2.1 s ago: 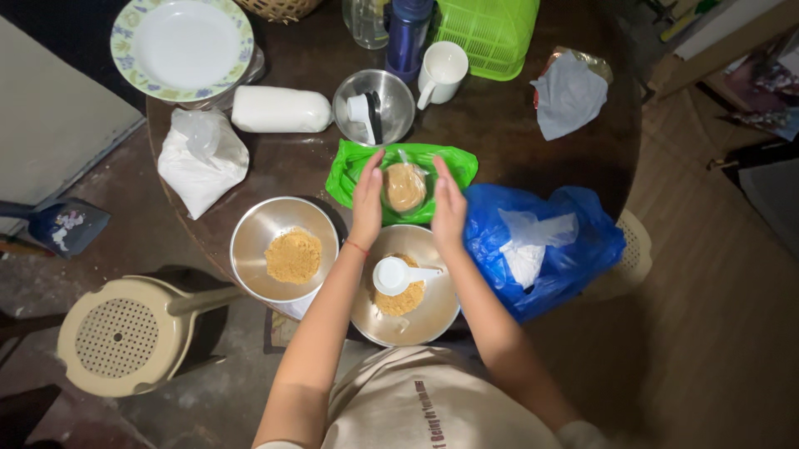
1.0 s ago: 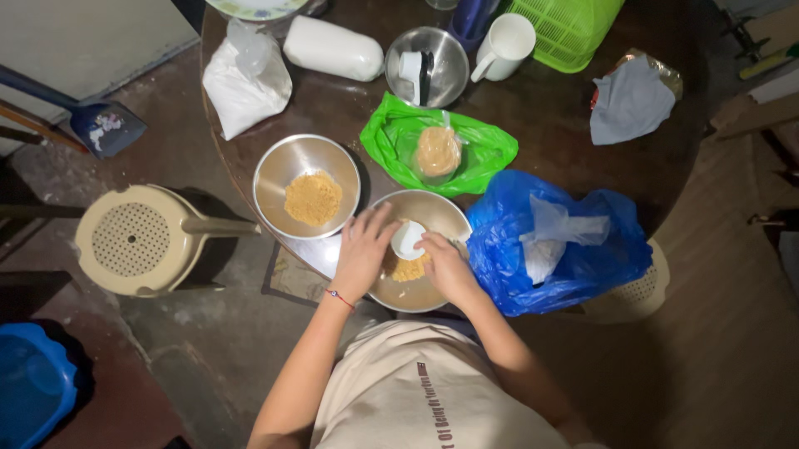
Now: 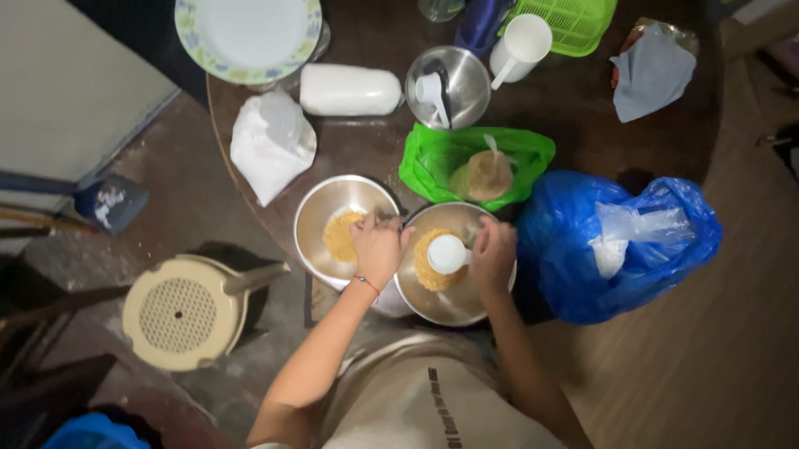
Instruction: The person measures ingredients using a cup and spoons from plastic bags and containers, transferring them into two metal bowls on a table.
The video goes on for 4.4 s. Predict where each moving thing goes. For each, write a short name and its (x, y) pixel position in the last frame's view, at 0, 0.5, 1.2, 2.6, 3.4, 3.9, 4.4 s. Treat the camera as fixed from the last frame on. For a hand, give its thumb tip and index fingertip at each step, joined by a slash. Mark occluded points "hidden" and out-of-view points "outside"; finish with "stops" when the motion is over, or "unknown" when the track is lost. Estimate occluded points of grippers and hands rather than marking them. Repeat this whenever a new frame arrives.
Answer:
long clear bag of white sugar: (351, 91) (334, 89) (365, 135) (361, 135) (357, 153) (349, 150) (346, 151)
white plastic measuring cup: (447, 254) (419, 264) (429, 264) (418, 241) stops
larger steel mixing bowl: (453, 264) (437, 256) stops
smaller steel mixing bowl: (347, 229) (330, 230) stops
left hand: (410, 228)/(399, 224) (374, 107)/(376, 82) (367, 152)/(364, 117) (359, 155)/(351, 106) (342, 148)/(339, 149) (356, 159)/(347, 122) (344, 157)/(339, 133)
right hand: (477, 233)/(483, 220) (427, 251)/(426, 238) (422, 232)/(422, 223) (380, 130)/(383, 130) (373, 143)/(373, 144) (360, 136)/(363, 137) (364, 122)/(364, 124)

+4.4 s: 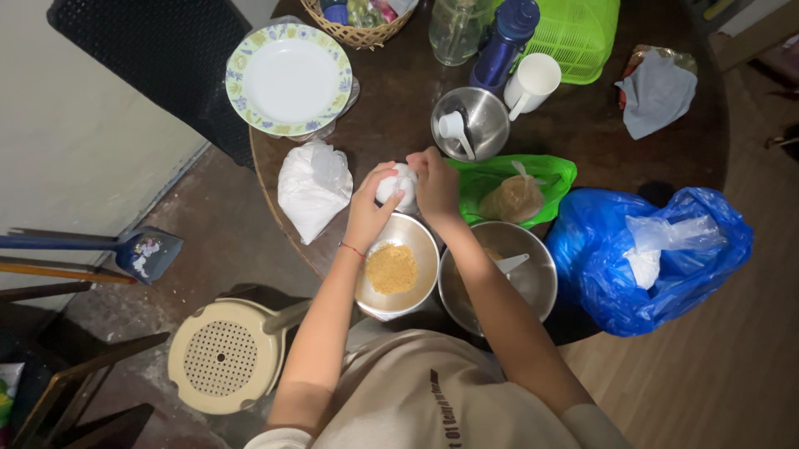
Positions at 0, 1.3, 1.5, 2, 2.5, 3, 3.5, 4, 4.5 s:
long clear bag of white sugar: (397, 188) (394, 190) (393, 191) (401, 192) (403, 188) (402, 192) (404, 192) (413, 194) (414, 194)
left hand: (401, 194)/(395, 173) (401, 196)/(400, 167) (402, 195)/(402, 166) (393, 177)/(390, 175) (390, 165)/(388, 172) (390, 165)/(391, 175) (390, 165)/(391, 178) (402, 164)/(404, 176) (402, 168)/(406, 178)
right hand: (416, 161)/(416, 162) (404, 186)/(409, 180) (403, 188)/(407, 181) (410, 173)/(407, 170) (417, 181)/(421, 180) (411, 179)/(413, 179) (416, 179)/(415, 178) (421, 181)/(421, 180) (424, 181)/(423, 175)

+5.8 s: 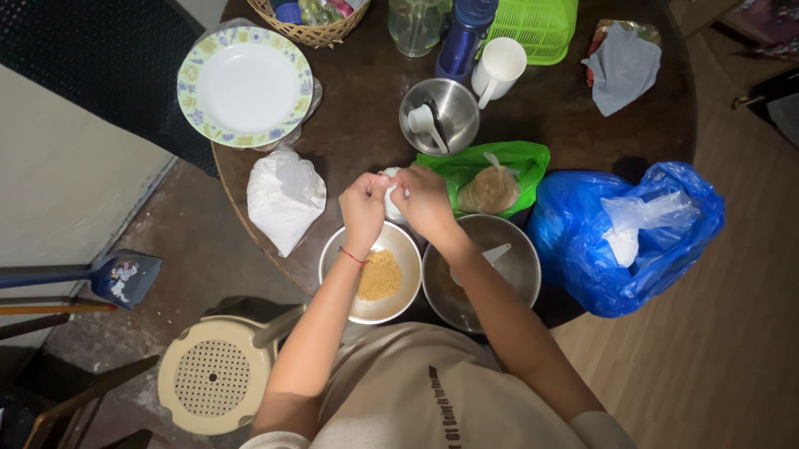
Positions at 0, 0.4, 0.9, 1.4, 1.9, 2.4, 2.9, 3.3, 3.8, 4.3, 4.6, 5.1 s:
left hand: (384, 177)/(385, 181) (381, 176)/(386, 179) (379, 167)/(377, 172) (375, 167)/(380, 182) (386, 188)/(390, 176) (383, 182)/(389, 183) (377, 166)/(381, 165) (377, 164)/(381, 163) (384, 159)/(384, 157) (392, 183)/(399, 174) (393, 184)/(397, 179) (390, 175)/(392, 169)
right hand: (397, 186)/(402, 184) (397, 186)/(403, 185) (400, 192)/(401, 184) (389, 187)/(395, 181) (397, 181)/(398, 182) (399, 176)/(399, 179) (393, 178)/(398, 173) (393, 173)/(400, 165) (401, 181)/(402, 172) (398, 183)/(400, 183) (400, 184)/(400, 181) (405, 173)/(405, 168)

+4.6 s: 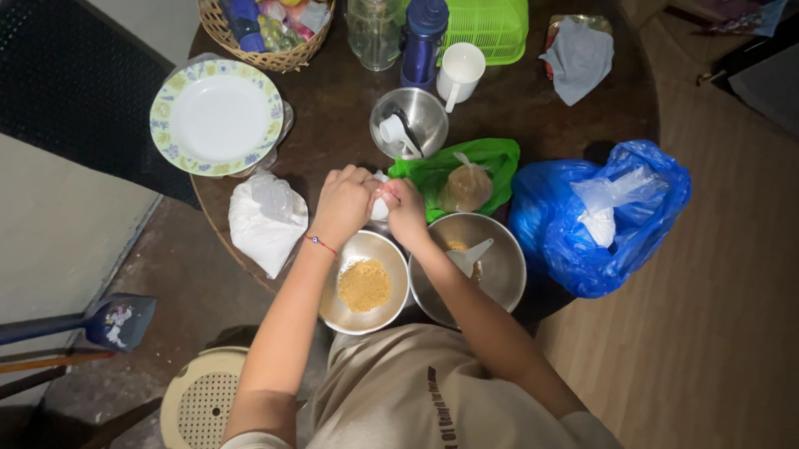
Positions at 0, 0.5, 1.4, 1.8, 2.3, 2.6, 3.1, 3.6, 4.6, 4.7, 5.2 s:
left hand: (375, 194)/(379, 189) (372, 186)/(373, 180) (364, 178)/(366, 176) (358, 178)/(363, 177) (362, 179)/(366, 178) (362, 180)/(366, 179) (363, 178)/(367, 178) (366, 176)/(369, 174) (374, 190)/(375, 176) (376, 186)/(376, 177) (374, 183)/(372, 183)
right hand: (383, 194)/(384, 191) (387, 182)/(386, 179) (381, 183)/(380, 175) (367, 193)/(370, 182) (369, 197)/(375, 189) (369, 198)/(376, 191) (371, 197)/(383, 193) (375, 201)/(376, 194) (385, 186)/(384, 182) stops

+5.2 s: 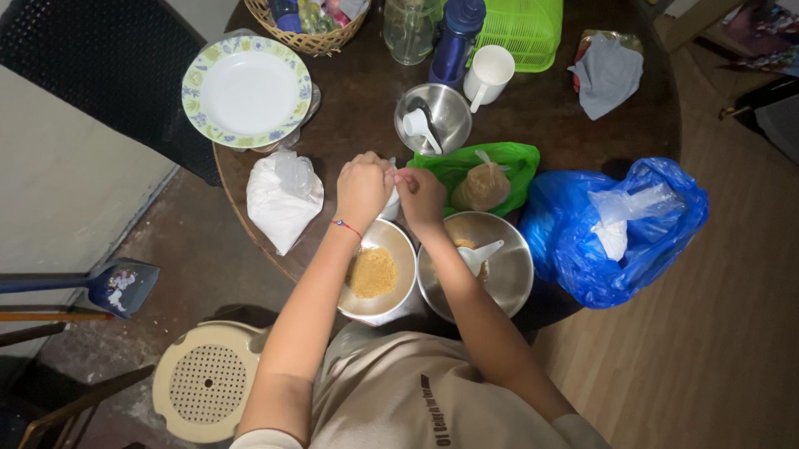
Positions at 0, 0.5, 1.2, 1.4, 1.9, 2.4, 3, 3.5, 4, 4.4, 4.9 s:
long clear bag of white sugar: (392, 197) (390, 193) (384, 196) (386, 196) (385, 191) (377, 195) (371, 189) (399, 198) (473, 270) (509, 323) (507, 332)
left hand: (390, 173)/(388, 174) (384, 172)/(384, 170) (379, 169)/(381, 168) (380, 170)/(381, 168) (372, 165)/(374, 165) (366, 173)/(367, 170) (368, 214)/(363, 167) (408, 227)/(381, 173) (501, 295)/(456, 250) (532, 341)/(477, 281) (507, 312)/(465, 291)
right hand: (399, 178)/(400, 173) (397, 182)/(402, 182) (388, 188)/(393, 179) (386, 194)/(394, 182) (388, 201)/(389, 200) (398, 213)/(403, 192) (362, 213)/(375, 184) (394, 235)/(418, 165) (467, 299)/(476, 226) (505, 344)/(500, 279) (506, 336)/(482, 290)

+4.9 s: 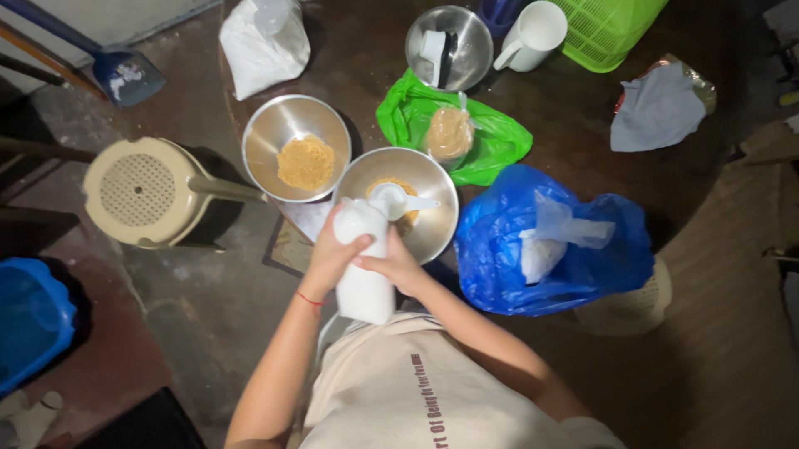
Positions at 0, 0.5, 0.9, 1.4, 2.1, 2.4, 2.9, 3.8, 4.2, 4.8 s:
long clear bag of white sugar: (363, 262) (354, 268) (351, 265) (350, 263) (353, 262) (354, 264) (356, 266) (350, 268) stops
left hand: (371, 241)/(352, 206) (379, 229)/(364, 219) (377, 221)/(369, 218) (374, 218)/(365, 220) (374, 221)/(366, 221) (373, 222)/(366, 223) (374, 230)/(371, 216) (364, 233)/(366, 215) (350, 241)/(358, 213) (351, 243)/(354, 216)
right hand: (357, 262)/(368, 214) (361, 251)/(357, 232) (378, 230)/(356, 230) (378, 230)/(356, 232) (377, 228)/(358, 229) (376, 231)/(360, 230) (379, 239)/(369, 229) (372, 243)/(365, 233) (407, 218)/(412, 194) (399, 226)/(402, 212)

